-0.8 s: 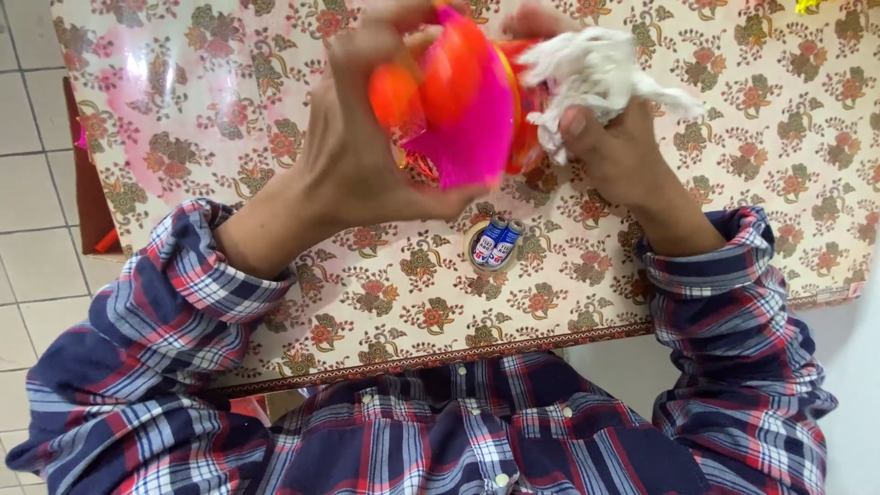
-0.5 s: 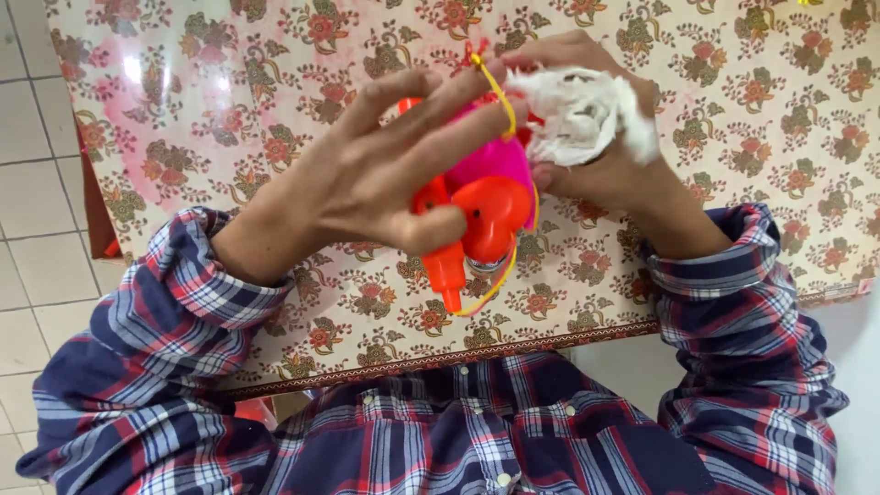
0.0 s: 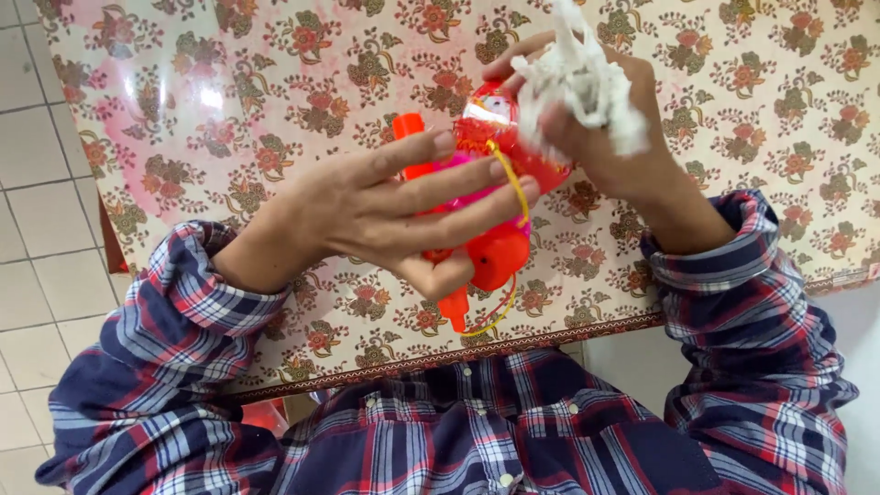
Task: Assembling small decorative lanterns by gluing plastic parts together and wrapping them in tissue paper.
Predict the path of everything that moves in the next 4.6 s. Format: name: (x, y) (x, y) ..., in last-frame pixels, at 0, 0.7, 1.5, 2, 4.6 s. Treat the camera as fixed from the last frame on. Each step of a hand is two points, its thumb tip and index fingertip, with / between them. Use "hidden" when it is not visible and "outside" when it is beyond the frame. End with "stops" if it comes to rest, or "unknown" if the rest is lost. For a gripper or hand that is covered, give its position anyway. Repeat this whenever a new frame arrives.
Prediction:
red and pink plastic lantern with orange handle: (498, 158) (502, 173) (536, 190) (494, 75) (551, 10)
crumpled white tissue: (580, 85) (589, 106) (581, 87) (537, 188) (520, 108)
left hand: (487, 227)/(485, 239) (494, 222)/(474, 271) (512, 200)/(483, 245) (447, 125)/(398, 56) outside
right hand: (523, 120)/(500, 69) (547, 155)/(521, 90) (556, 107)/(527, 95) (508, 120)/(598, 72) (589, 105)/(615, 96)

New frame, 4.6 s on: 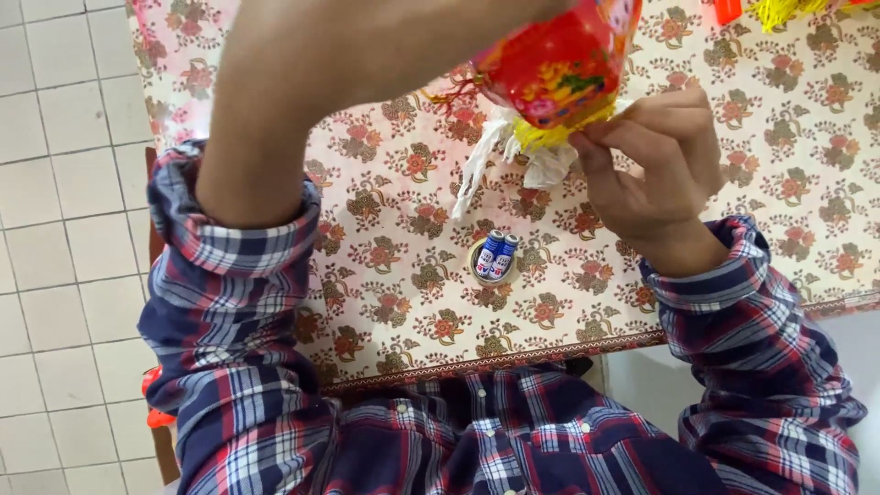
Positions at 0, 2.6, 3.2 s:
red and pink plastic lantern with orange handle: (550, 58) (644, 26) outside
left hand: (419, 45)/(377, 40) outside outside
right hand: (582, 129)/(604, 122) (615, 74)/outside outside

